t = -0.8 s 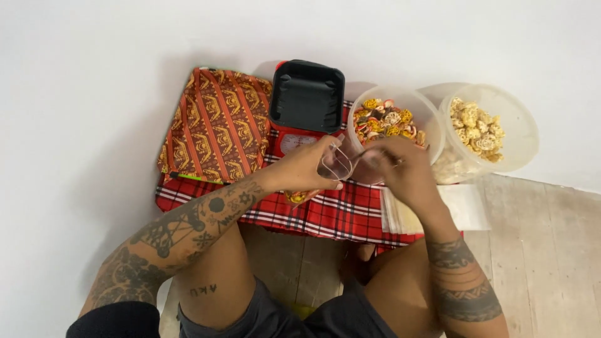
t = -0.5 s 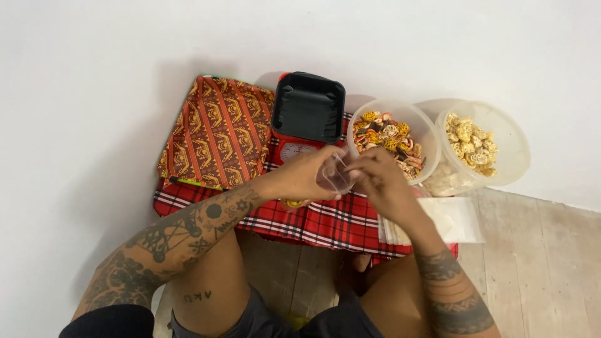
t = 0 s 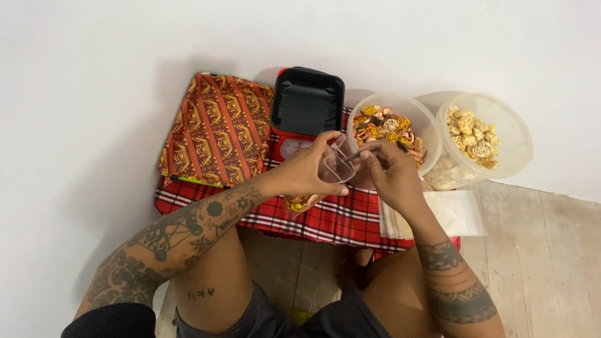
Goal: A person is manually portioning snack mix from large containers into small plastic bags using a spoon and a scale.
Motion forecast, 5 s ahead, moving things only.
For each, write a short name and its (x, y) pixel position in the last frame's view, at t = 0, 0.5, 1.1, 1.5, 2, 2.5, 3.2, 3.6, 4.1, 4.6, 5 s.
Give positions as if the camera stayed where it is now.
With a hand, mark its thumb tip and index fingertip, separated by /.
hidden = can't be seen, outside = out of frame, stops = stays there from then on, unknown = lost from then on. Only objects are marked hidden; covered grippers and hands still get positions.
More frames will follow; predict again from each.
clear plastic bag with snack mix: (329, 169) (333, 171) (347, 163) (347, 148) (348, 141) (332, 115) (300, 95) (332, 100) (316, 74) (309, 79) (308, 81)
metal spoon: (350, 158) (352, 157) (385, 144) (372, 145) (393, 142) (413, 136) (400, 165) stops
left hand: (344, 194)/(339, 136) (352, 195)/(342, 132) (317, 210)/(332, 179) (324, 187)/(329, 155) (326, 181)/(332, 150) (329, 162)/(323, 129) (316, 110)/(303, 90) (346, 139)/(327, 116) (307, 113)/(299, 97) (309, 124)/(306, 114) (299, 207)/(304, 187)
right hand: (362, 155)/(357, 152) (366, 152)/(364, 147) (399, 137)/(402, 134) (395, 147)/(395, 141) (403, 142)/(398, 144) (447, 146)/(435, 133) (396, 171)/(417, 131) (321, 168)/(349, 125) (322, 120)/(335, 96) (334, 135)/(338, 118) (334, 221)/(330, 204)

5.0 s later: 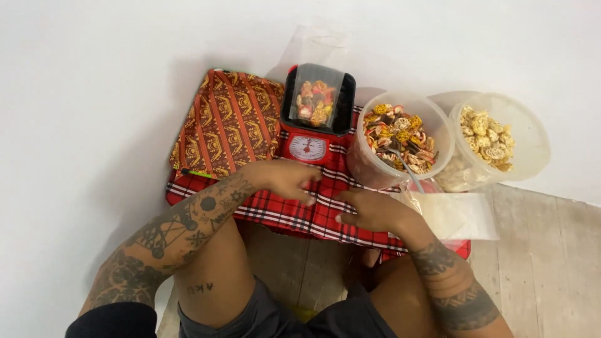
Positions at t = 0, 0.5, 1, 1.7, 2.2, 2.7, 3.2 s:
left hand: (308, 204)/(313, 184) (305, 207)/(308, 183) (303, 207)/(306, 182) (328, 145)/(334, 137) (319, 108)/(301, 80) (315, 111)/(302, 85) (316, 109)/(303, 76)
right hand: (343, 219)/(340, 203) (340, 214)/(337, 197) (341, 213)/(338, 195) (338, 159)/(335, 158) (338, 110)/(345, 105) (334, 115)/(338, 102) (337, 121)/(338, 119)

